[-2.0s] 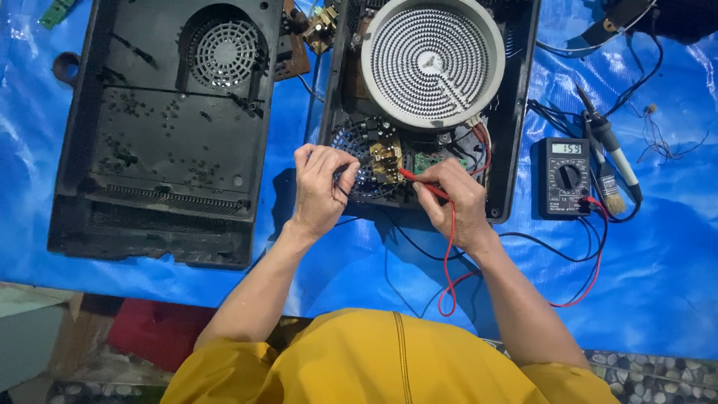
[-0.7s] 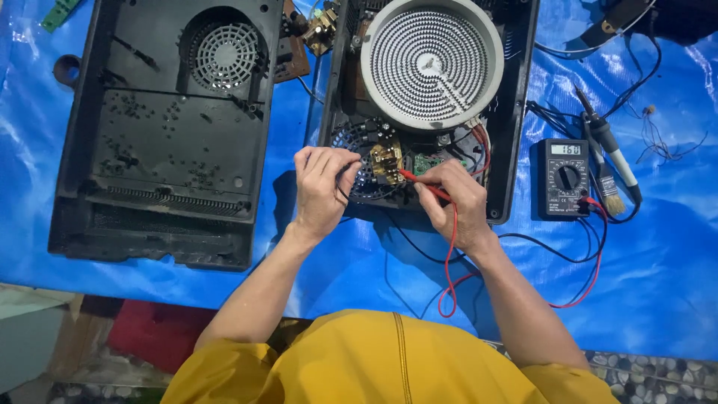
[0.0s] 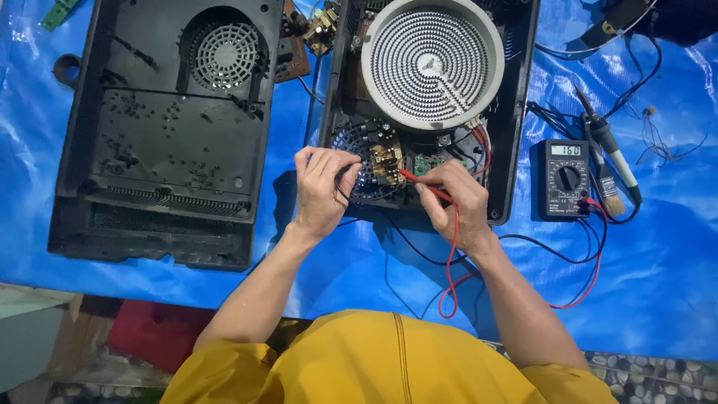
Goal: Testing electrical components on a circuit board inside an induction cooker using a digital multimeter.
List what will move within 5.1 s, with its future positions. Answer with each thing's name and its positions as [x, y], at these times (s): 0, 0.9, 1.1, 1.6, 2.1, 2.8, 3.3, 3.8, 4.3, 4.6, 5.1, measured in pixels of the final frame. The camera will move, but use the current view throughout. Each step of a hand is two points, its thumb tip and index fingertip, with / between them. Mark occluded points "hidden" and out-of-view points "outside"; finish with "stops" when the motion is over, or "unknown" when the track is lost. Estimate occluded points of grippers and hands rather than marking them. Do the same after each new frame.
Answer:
left hand: [361, 161]/[360, 162] [359, 164]/[358, 165] [359, 163]/[357, 163] [361, 171]/[359, 177] [369, 174]/[367, 175] stops

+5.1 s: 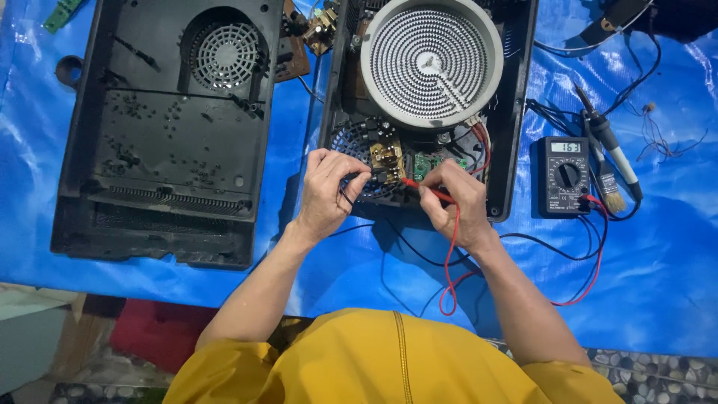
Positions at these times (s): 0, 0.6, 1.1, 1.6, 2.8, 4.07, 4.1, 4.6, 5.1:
red multimeter probe: [425, 189] [428, 181] [431, 180] [420, 157] stops
black multimeter probe: [360, 174] [357, 168] [344, 161] [357, 145] [360, 149] stops
left hand: [370, 172]/[368, 173] [360, 167]/[360, 168] [351, 159]/[351, 159] [366, 142]/[365, 142] [369, 148]/[368, 146] [371, 148]/[369, 147] stops
right hand: [421, 182]/[422, 188] [426, 176]/[425, 179] [428, 175]/[428, 175] [419, 159]/[418, 152] stops

